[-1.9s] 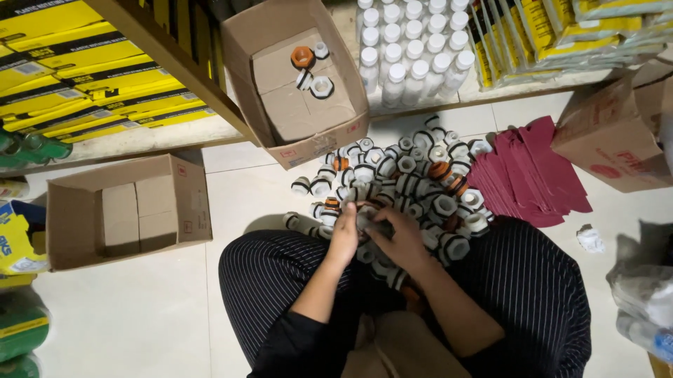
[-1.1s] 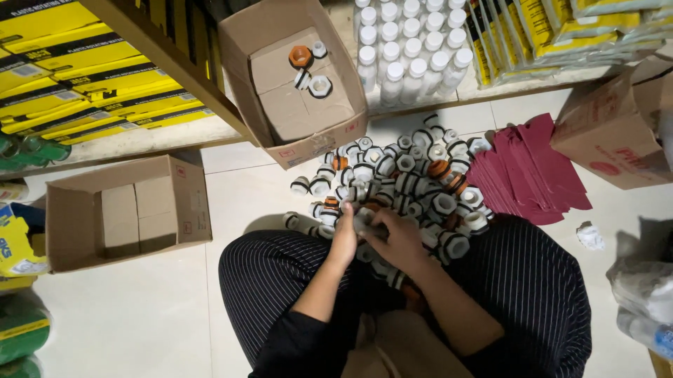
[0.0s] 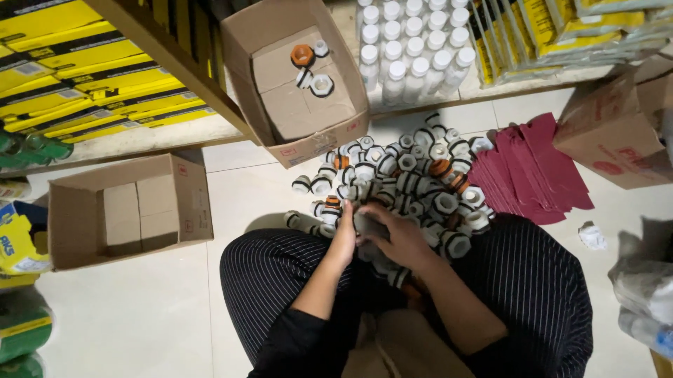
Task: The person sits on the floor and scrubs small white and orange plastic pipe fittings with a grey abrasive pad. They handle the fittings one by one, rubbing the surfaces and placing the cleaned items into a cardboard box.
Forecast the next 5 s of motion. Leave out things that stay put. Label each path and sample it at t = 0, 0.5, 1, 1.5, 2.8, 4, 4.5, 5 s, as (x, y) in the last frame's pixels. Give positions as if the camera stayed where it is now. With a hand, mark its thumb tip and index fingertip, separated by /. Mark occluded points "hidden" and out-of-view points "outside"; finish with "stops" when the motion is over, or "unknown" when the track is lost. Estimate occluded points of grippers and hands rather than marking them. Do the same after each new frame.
grey abrasive pad: (372, 229) (374, 230) (375, 228) (375, 229) (378, 226) (381, 222) (393, 223) (390, 243)
white pipe fitting with black ring: (361, 220) (361, 219) (363, 218) (365, 217) (369, 215) (372, 214) (381, 216) (384, 227)
left hand: (349, 198)/(363, 207) (352, 193)/(361, 204) (355, 196)/(360, 208) (359, 214)/(361, 206) (361, 200)/(367, 208) (365, 206)/(370, 204) (382, 227)/(375, 202) (399, 247)/(388, 214)
right hand: (370, 236)/(365, 209) (370, 236)/(365, 204) (372, 234)/(367, 197) (370, 232)/(368, 195) (371, 225)/(373, 196) (376, 218)/(377, 197) (387, 212)/(395, 196) (401, 206)/(387, 201)

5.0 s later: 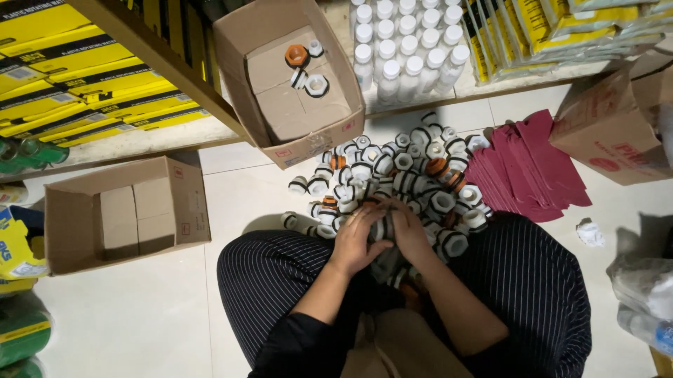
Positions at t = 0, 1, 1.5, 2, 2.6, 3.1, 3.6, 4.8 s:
grey abrasive pad: (386, 242) (376, 236) (382, 234) (388, 217) (361, 239) (374, 236) (411, 237) (430, 216)
white pipe fitting with black ring: (380, 226) (355, 208) (360, 207) (341, 206) (350, 215) (357, 219) (363, 220) (328, 103)
left hand: (395, 245)/(383, 213) (353, 216)/(346, 193) (365, 217)/(356, 191) (318, 203)/(337, 190) (333, 203)/(349, 200) (339, 199)/(354, 202) (357, 240)/(361, 204) (367, 215)/(375, 192)
right hand: (396, 204)/(382, 199) (376, 213)/(373, 206) (375, 216)/(376, 211) (388, 209)/(393, 211) (362, 227)/(354, 204) (375, 228)/(357, 216) (379, 240)/(370, 241) (397, 230)/(396, 219)

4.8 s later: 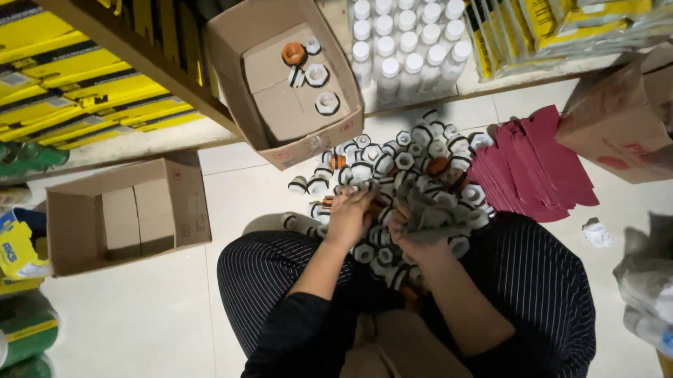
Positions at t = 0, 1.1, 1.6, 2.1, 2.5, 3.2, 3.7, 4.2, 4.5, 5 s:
grey abrasive pad: (431, 218) (365, 236) (362, 237) (365, 234) (367, 234) (367, 232) (370, 234) (366, 231) stops
orange pipe fitting with black ring: (367, 212) (352, 219) (349, 207) (352, 220) (355, 220) (357, 217) (358, 222) (354, 220) (357, 214) (357, 215)
left hand: (367, 218)/(375, 194) (347, 217)/(351, 204) (348, 206)/(357, 202) (358, 221)/(360, 228) (358, 224)/(357, 226) (358, 222)/(365, 223) (365, 226)/(368, 231) (363, 216)/(369, 220) (366, 220)/(371, 213) (362, 220)/(370, 227)
right hand: (397, 232)/(396, 221) (367, 230)/(364, 207) (363, 229)/(358, 207) (363, 238)/(358, 207) (365, 234)/(359, 204) (363, 237)/(363, 203) (363, 245)/(361, 206) (363, 240)/(362, 205) (366, 237)/(368, 203) (367, 236)/(364, 200)

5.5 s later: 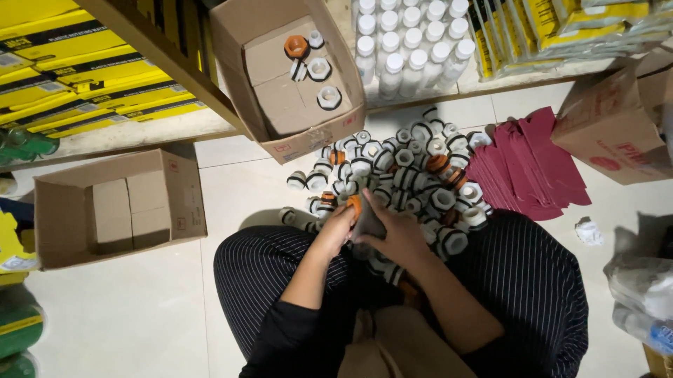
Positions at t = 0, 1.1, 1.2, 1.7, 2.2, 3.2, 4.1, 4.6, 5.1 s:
grey abrasive pad: (368, 222) (378, 225) (377, 223) (371, 225) (368, 226) (378, 241) (383, 235) (382, 227) (383, 233)
orange pipe fitting with black ring: (354, 207) (360, 213) (358, 212) (358, 211) (362, 214) (369, 220) (376, 213) (370, 204) (375, 213)
left hand: (362, 206)/(366, 211) (368, 211)/(371, 223) (366, 213)/(371, 221) (368, 206)/(373, 208) (359, 208)/(363, 217) (373, 221)/(386, 212) (380, 234)/(383, 192) (368, 224)/(368, 191) (376, 230)/(378, 195)
right hand: (360, 233)/(364, 191) (376, 218)/(384, 212) (375, 221)/(388, 227) (357, 236)/(369, 202) (356, 237)/(367, 211) (376, 209)/(386, 206) (390, 196)/(407, 194) (387, 204)/(390, 194) (389, 198)/(406, 192)

